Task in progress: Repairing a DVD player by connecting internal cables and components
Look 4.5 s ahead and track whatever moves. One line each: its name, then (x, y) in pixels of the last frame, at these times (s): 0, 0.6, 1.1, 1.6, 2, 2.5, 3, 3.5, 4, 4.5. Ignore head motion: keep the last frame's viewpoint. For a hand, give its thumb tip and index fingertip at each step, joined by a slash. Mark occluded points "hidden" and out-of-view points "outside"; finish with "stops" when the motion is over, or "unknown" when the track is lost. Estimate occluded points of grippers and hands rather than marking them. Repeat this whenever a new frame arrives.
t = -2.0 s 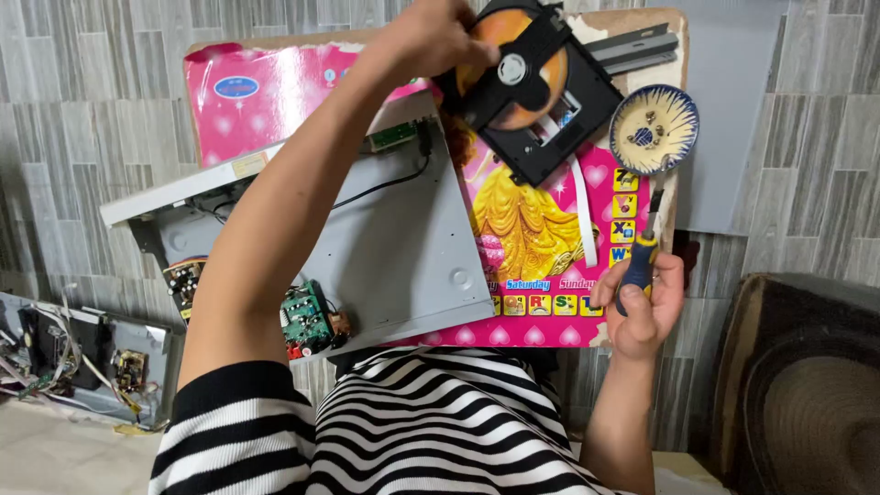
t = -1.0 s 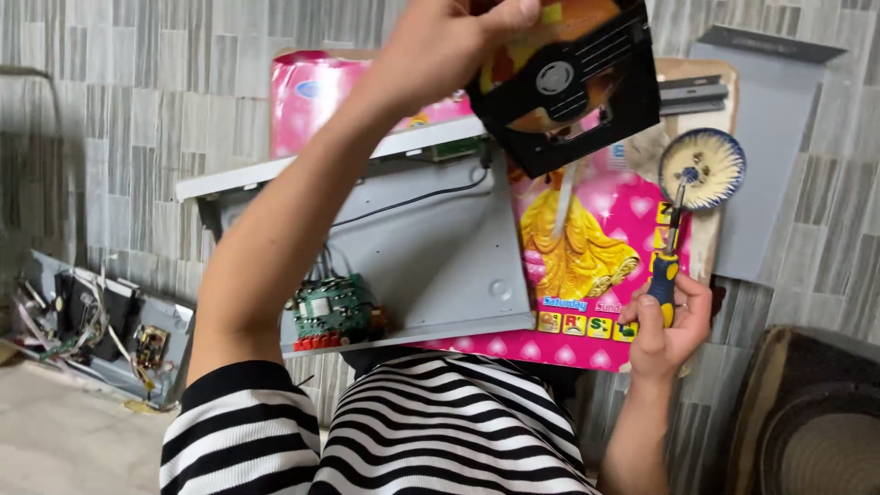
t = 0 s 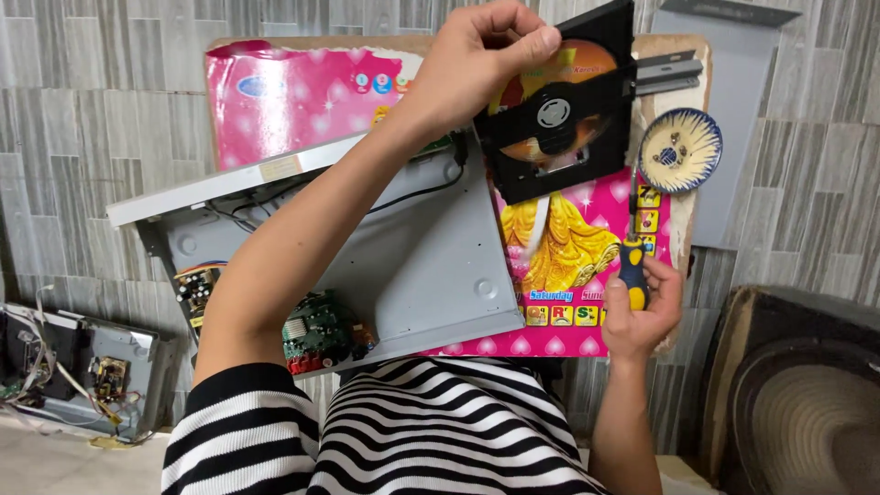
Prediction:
black DVD drive mechanism with disc: (557, 110) (571, 114) (572, 121) (574, 125) (574, 133) (573, 151) (560, 302) (498, 378) (450, 387) (438, 345)
blue and yellow screwdriver: (633, 254) (632, 255) (631, 255) (631, 255) (630, 256) (631, 261) (679, 286) (616, 254) (512, 219) hidden
white flat ribbon cable: (538, 231) (559, 239) (558, 240) (552, 246) (549, 253) (553, 255) (559, 249) (503, 314) (443, 326) (430, 282)
left hand: (550, 39)/(549, 52) (547, 80)/(567, 49) (530, 97)/(571, 63) (556, 91)/(578, 60) (556, 105)/(579, 76) (544, 134)/(566, 108) (508, 342)/(527, 334) (463, 424)/(459, 435) (421, 439)/(428, 448) (433, 401)/(456, 387)
right hand: (620, 284)/(641, 263) (621, 283)/(642, 261) (622, 283)/(643, 261) (622, 284)/(642, 261) (621, 284)/(643, 262) (623, 283)/(644, 262) (663, 310)/(680, 291) (614, 275)/(635, 261) (491, 284)/(467, 261) (522, 244)/(506, 238)

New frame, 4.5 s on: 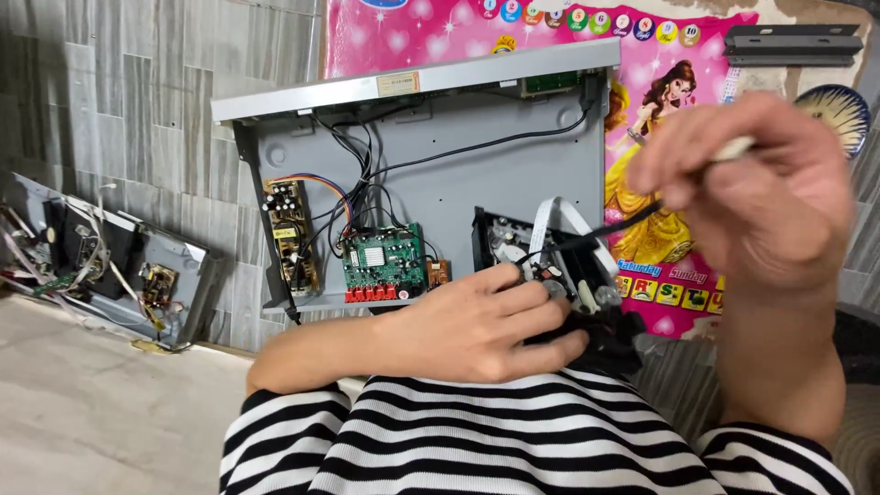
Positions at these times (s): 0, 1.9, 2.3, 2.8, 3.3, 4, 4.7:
black DVD drive mechanism with disc: (564, 282) (636, 276) (502, 240) (523, 196) (541, 196) (514, 202) (549, 186)
white flat ribbon cable: (567, 213) (515, 208) (497, 197) (552, 231) (611, 263) hidden hidden
left hand: (548, 340)/(582, 327) (516, 297)/(505, 252) (508, 281)/(502, 226) (488, 239)/(472, 176) (469, 213)/(444, 149) (450, 197)/(442, 143) (470, 191)/(451, 132)
right hand: (721, 171)/(702, 162) (778, 284)/(699, 228) (529, 228)/(502, 193) (549, 153)/(534, 92) (598, 186)/(600, 127) (623, 185)/(605, 133) (657, 216)/(566, 196)

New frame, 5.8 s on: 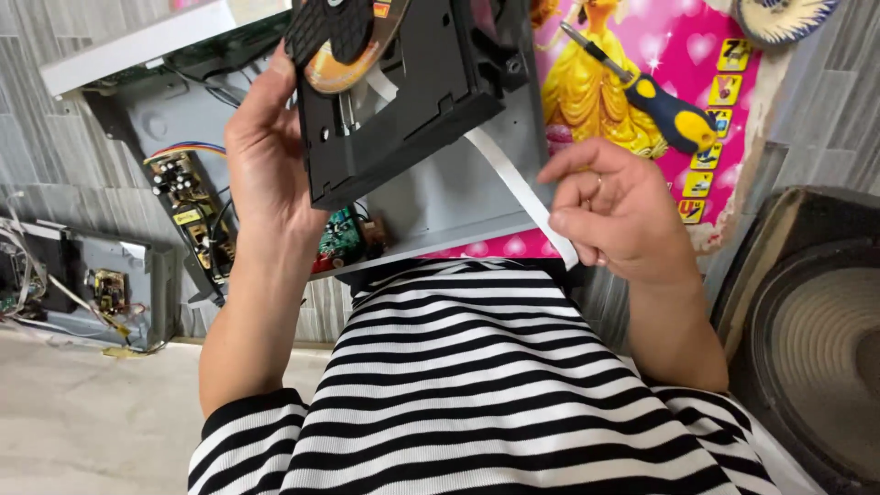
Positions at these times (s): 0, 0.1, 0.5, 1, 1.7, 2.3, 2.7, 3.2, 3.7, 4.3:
black DVD drive mechanism with disc: (399, 83) (403, 83) (433, 68) (439, 66) (472, 85) (404, 93) (402, 110) (387, 118) (394, 127) (380, 119)
white flat ribbon cable: (520, 190) (526, 189) (541, 225) (525, 213) (519, 218) (370, 189) (413, 205) (425, 207) (363, 223) (398, 271)
left hand: (289, 70)/(310, 25) (287, 70)/(310, 19) (316, 101)/(287, 37) (335, 114)/(280, 43) (370, 120)/(392, 76) (408, 142)/(474, 137) (405, 135)/(476, 136) (411, 158)/(467, 150) (398, 114)/(461, 111) (363, 145)/(415, 127)
right hand: (557, 221)/(547, 178) (553, 218)/(550, 178) (560, 223)/(545, 214) (534, 246)/(545, 228) (550, 214)/(557, 212) (403, 263)/(414, 263) (469, 261)/(476, 247) (504, 258)/(503, 243) (399, 303)/(393, 299) (463, 385)/(451, 381)

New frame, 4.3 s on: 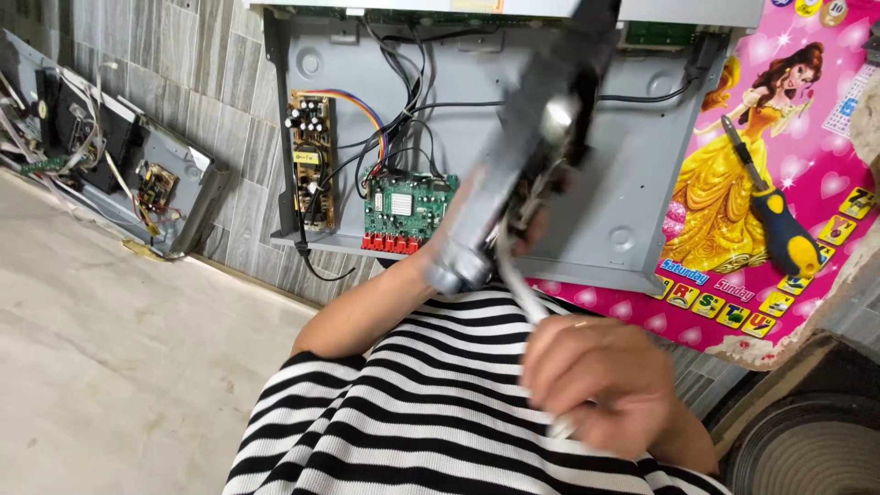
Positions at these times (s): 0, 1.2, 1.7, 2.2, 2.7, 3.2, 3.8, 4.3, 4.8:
black DVD drive mechanism with disc: (529, 144) (575, 183) (568, 186) (557, 170) (570, 164) (554, 184) (465, 218) (527, 189) (511, 167)
white flat ribbon cable: (523, 292) hidden hidden hidden hidden hidden (549, 230) (605, 230) (658, 230)
left hand: (509, 162)/(553, 161) (526, 158)/(514, 114) (516, 128)/(494, 142) (507, 130)/(503, 111) (500, 168)/(487, 92) (496, 186)/(486, 79) (458, 196)/(434, 107) (485, 175)/(444, 88) (465, 135)/(455, 89)
right hand: (559, 419)/(552, 412) (634, 204)/(636, 204) (638, 178)/(649, 191) (617, 154)/(629, 171) (640, 181)/(645, 157) (597, 277)/(636, 223) (504, 316)/(506, 288) (593, 235)/(604, 192) (724, 181)/(719, 135)

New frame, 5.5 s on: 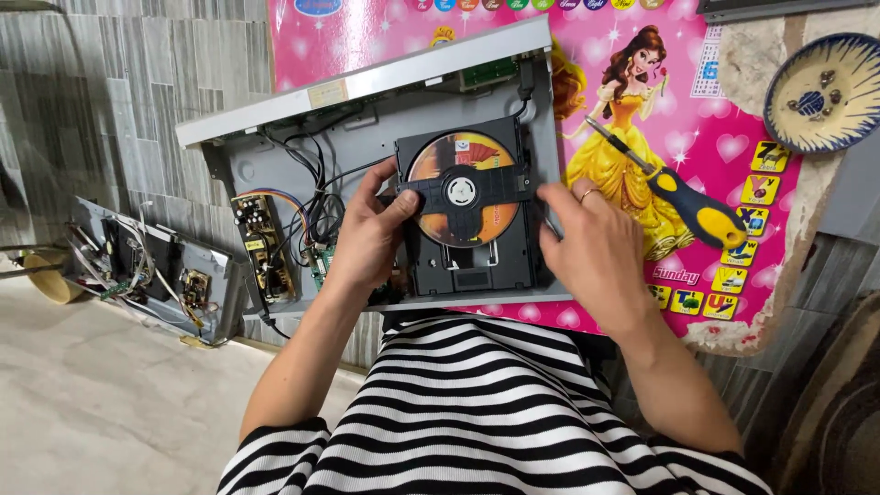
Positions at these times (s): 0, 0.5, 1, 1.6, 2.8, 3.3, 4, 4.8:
black DVD drive mechanism with disc: (465, 206) (464, 208) (491, 240) (495, 304) (524, 188) (498, 147) (496, 161) (505, 165)
white flat ribbon cable: hidden hidden (498, 181) (508, 223) hidden (470, 220) (486, 282) (448, 259)
left hand: (412, 191)/(404, 159) (417, 196)/(400, 160) (422, 255)/(400, 171) (412, 305)/(411, 317) (423, 222)/(416, 132) (403, 153)/(408, 111) (416, 168)/(411, 123) (422, 173)/(403, 119)
right hand: (545, 230)/(541, 196) (541, 213)/(536, 188) (542, 222)/(550, 211) (546, 190)/(541, 181) (484, 189)/(475, 200) (599, 160)/(600, 165) (547, 371)/(536, 358) (484, 296)/(478, 292)

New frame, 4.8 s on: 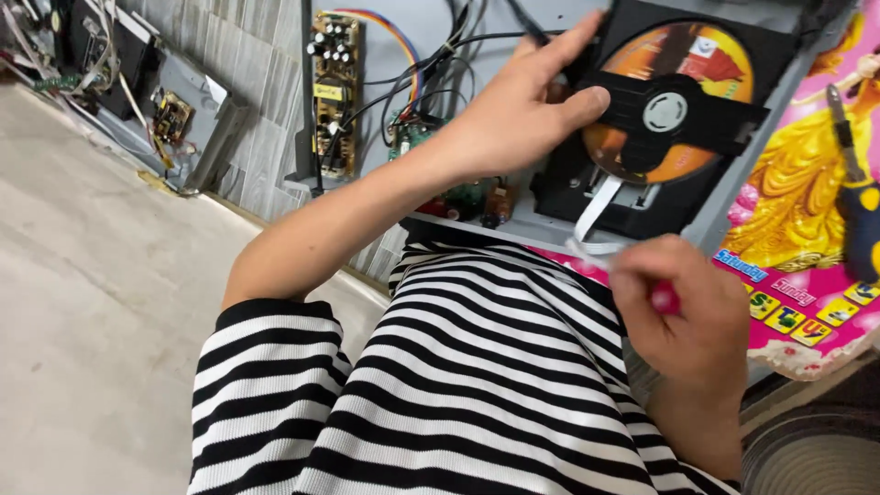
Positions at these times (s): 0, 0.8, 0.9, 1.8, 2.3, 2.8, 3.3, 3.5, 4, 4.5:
white flat ribbon cable: (591, 220) hidden hidden (564, 179) (508, 193) (485, 180) (479, 111) (481, 110) (445, 113) (444, 108)
left hand: (593, 101)/(597, 17) (460, 209)/(464, 195) (476, 238)/(477, 220) (464, 137)/(463, 110) (467, 165)/(463, 158) (419, 171)/(400, 169) (415, 185)/(404, 175) (417, 184)/(394, 185) (421, 185)/(397, 194) (422, 191)/(399, 195)
right hand: (620, 275)/(625, 272) (510, 128)/(513, 128) (514, 116)/(522, 125) (487, 125)/(483, 142) (532, 150)/(533, 144) (506, 182)/(495, 172) (498, 103)/(504, 107) (497, 101)/(507, 111) (473, 101)/(488, 122) (465, 101)/(471, 125)

